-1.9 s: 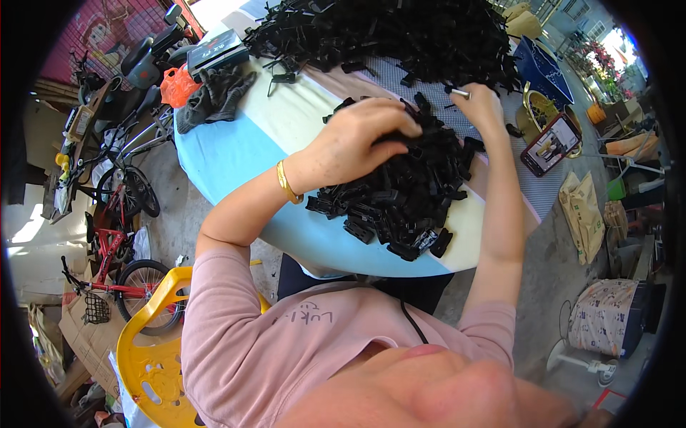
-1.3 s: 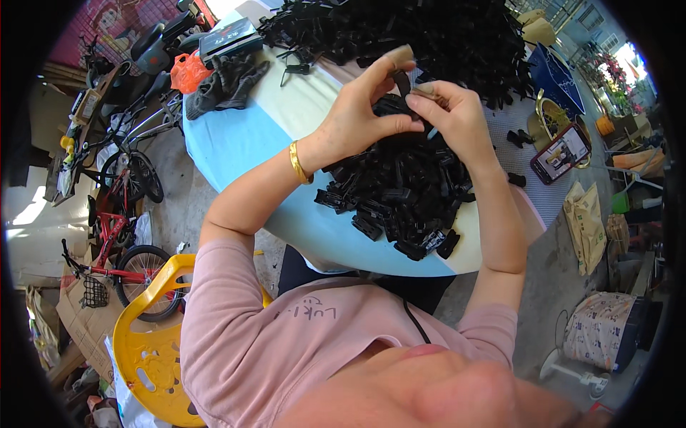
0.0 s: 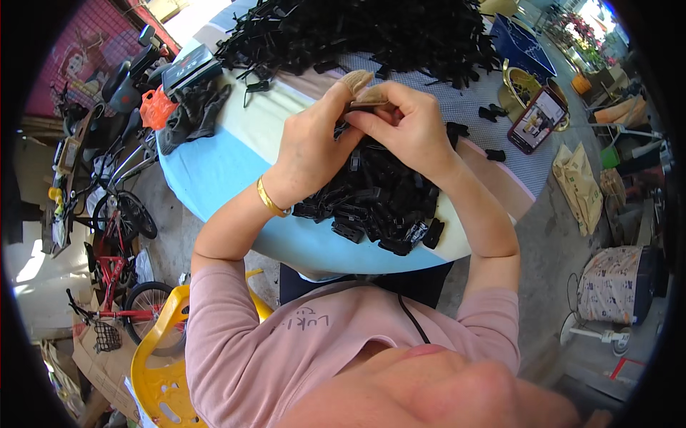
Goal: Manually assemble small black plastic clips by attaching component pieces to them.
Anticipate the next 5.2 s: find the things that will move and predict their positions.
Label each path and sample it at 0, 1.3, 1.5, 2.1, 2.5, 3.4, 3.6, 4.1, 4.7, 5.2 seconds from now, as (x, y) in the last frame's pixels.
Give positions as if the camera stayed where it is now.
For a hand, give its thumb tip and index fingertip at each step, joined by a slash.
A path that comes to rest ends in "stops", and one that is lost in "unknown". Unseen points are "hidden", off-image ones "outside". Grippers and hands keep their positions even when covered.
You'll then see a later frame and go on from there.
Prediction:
small metal tool with light blue handle: (371, 105) (402, 142) (403, 140) (441, 111) (464, 76) (374, 100) (389, 125) (364, 102) (406, 144) (414, 149)
black plastic clip: (349, 110) (363, 93) (361, 94) hidden hidden hidden hidden hidden hidden hidden
black plastic clip: hidden hidden hidden hidden hidden (355, 94) (336, 90) (346, 96) (345, 96) (368, 135)
left hand: (364, 126)/(361, 78) (361, 106)/(359, 82) (366, 111)/(361, 84) (367, 119)/(363, 93) (385, 151)/(389, 132) (372, 130)/(362, 64) (353, 111)/(348, 72) (367, 113)/(358, 87) (357, 104)/(347, 68) (334, 162)/(357, 83)
right hand: (360, 120)/(363, 105) (378, 99)/(373, 101) (377, 101)/(374, 106) (419, 76)/(420, 68) (466, 77)/(469, 71) (364, 110)/(360, 100) (376, 93)/(361, 84) (370, 104)/(359, 104) (373, 96)/(363, 91) (382, 118)/(367, 105)

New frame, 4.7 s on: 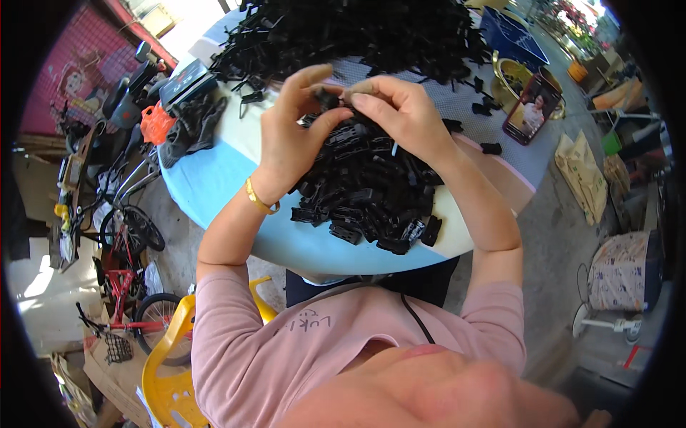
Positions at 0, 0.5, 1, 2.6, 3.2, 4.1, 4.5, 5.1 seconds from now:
small metal tool with light blue handle: (393, 143) (400, 147) (396, 138) (458, 79) (432, 84) (351, 108) (354, 116) (377, 101)
black plastic clip: (330, 102) (352, 138) (345, 107) hidden hidden hidden hidden hidden
black plastic clip: hidden hidden hidden hidden (335, 94) (336, 110) (311, 93) (347, 114)
left hand: (342, 108)/(330, 74) (320, 167)/(338, 88) (342, 117)/(342, 110) (379, 167)/(388, 140) (337, 103)/(348, 68) (345, 114)/(337, 99) (295, 79)/(320, 54) (362, 130)/(358, 102)
right hand: (357, 99)/(348, 95) (365, 120)/(350, 109) (368, 105)/(356, 97) (460, 82)/(458, 70) (366, 113)/(348, 95) (355, 107)/(353, 113) (347, 123)/(353, 108) (352, 111)/(360, 101)

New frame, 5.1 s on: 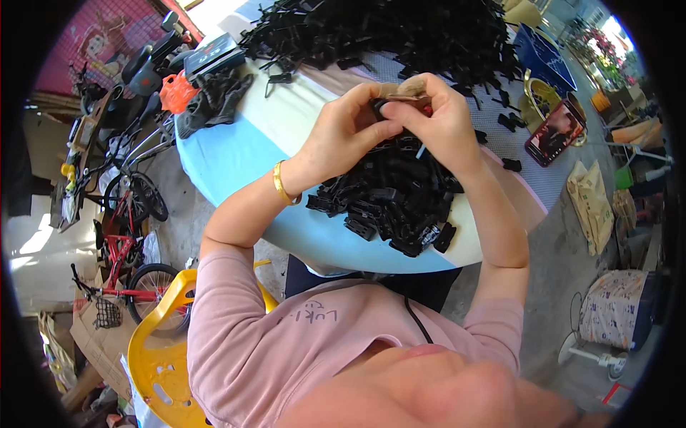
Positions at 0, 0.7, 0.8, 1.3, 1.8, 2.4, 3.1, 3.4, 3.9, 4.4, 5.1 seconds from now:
small metal tool with light blue handle: (413, 101) (419, 156) (421, 154) (404, 120) (388, 93) (425, 147) (391, 97) (378, 98) (384, 108) (432, 140) (381, 100)
black plastic clip: hidden hidden hidden hidden (370, 95) (367, 89) (369, 100) (363, 108) (366, 114) (387, 113) (375, 93)
left hand: (393, 126)/(392, 98) (384, 116)/(385, 94) (386, 118)/(388, 93) (395, 151)/(409, 111) (379, 110)/(377, 55) (383, 101)/(384, 62) (380, 112)/(387, 86) (375, 112)/(381, 95) (378, 118)/(381, 60) (357, 123)/(387, 94) (369, 107)/(373, 83)
right hand: (386, 107)/(395, 98) (388, 110)/(380, 111) (388, 109)/(380, 109) (478, 97)/(479, 95) (385, 101)/(387, 99) (398, 92)/(382, 96) (388, 104)/(380, 113) (381, 106)/(371, 109) (373, 115)/(372, 101) (404, 100)/(389, 88) (389, 103)/(386, 101)

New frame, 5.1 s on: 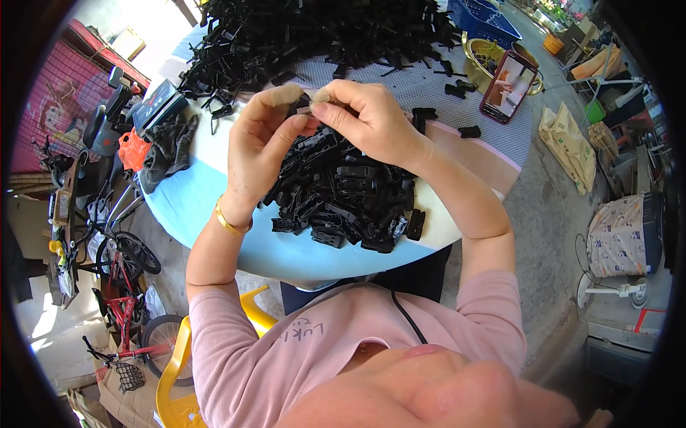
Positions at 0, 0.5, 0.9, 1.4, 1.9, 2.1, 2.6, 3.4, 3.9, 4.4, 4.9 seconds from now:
small metal tool with light blue handle: (307, 110) (357, 148) (360, 146) (398, 62) (324, 96) (323, 115) (353, 132) (337, 119) (324, 108) (353, 132) (311, 105)
black plastic clip: hidden hidden hidden hidden (312, 94) (312, 108) (297, 93) (294, 102) (297, 114) (294, 104) (293, 115)
left hand: (299, 120)/(297, 95) (312, 125)/(302, 104) (315, 123)/(304, 104) (342, 154)/(346, 133) (315, 130)/(291, 67) (316, 142)/(313, 85) (306, 111)/(288, 79) (302, 117)/(288, 102) (283, 107)/(299, 83) (306, 118)/(304, 79) (305, 124)/(301, 100)
right hand: (315, 111)/(313, 110) (320, 114)/(320, 118) (319, 112)/(319, 114) (394, 62)/(404, 54) (308, 109)/(315, 102) (309, 131)/(314, 120) (322, 98)/(314, 100) (312, 108)/(308, 116) (313, 124)/(318, 107) (323, 98)/(313, 104) (312, 111)/(306, 121)

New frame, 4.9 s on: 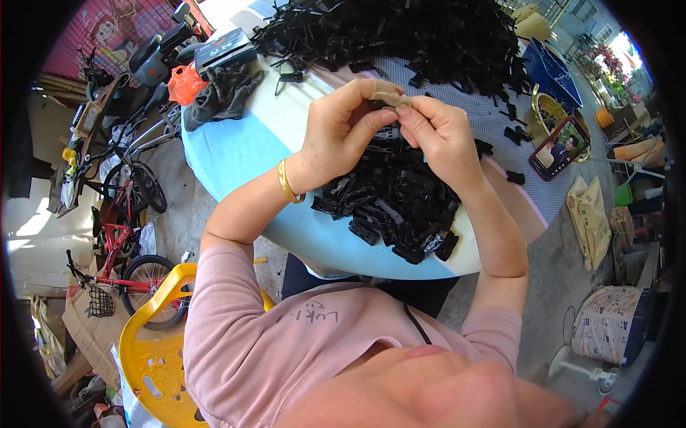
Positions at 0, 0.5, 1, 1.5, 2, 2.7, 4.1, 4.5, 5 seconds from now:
small metal tool with light blue handle: (401, 103) (491, 84) (463, 97) (423, 117) (400, 118) (397, 105) (421, 110) (431, 141) (464, 111)
black plastic clip: (381, 105) (364, 84) hidden hidden hidden hidden hidden hidden hidden
black plastic clip: hidden hidden hidden (404, 78) (391, 96) (383, 96) (397, 131) (390, 93) (390, 101)
left hand: (389, 118)/(394, 94) (372, 81)/(380, 58) (373, 112)/(389, 99) (383, 120)/(382, 66) (384, 112)/(390, 66) (395, 114)/(395, 81) (378, 143)/(391, 129) (388, 106)/(384, 99) (394, 120)/(391, 101)
right hand: (401, 109)/(390, 115) (484, 82)/(490, 74) (512, 117)/(516, 117) (407, 104)/(409, 100) (382, 126)/(385, 112) (406, 109)/(394, 107) (408, 130)/(398, 106) (417, 103)/(408, 99) (405, 109)/(403, 113)

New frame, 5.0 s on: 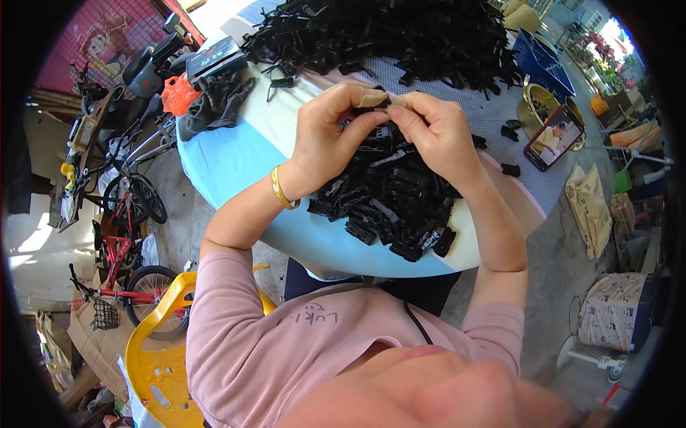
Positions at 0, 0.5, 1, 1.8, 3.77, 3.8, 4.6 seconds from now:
small metal tool with light blue handle: (455, 106) (474, 88) (488, 94) (378, 109) (399, 116) (399, 116) hidden
black plastic clip: hidden hidden hidden (351, 82) (378, 134) (379, 133) (376, 101)
left hand: (383, 119)/(379, 100) (385, 117)/(383, 92) (392, 131)/(396, 120) (346, 95)/(356, 50) (374, 141)/(372, 122) (377, 139)/(370, 125) (380, 116)/(377, 97)
right hand: (393, 108)/(392, 111) (465, 71)/(471, 65) (489, 98)/(490, 96) (378, 114)/(376, 104) (390, 130)/(380, 114) (389, 132)/(379, 116) (392, 109)/(389, 118)

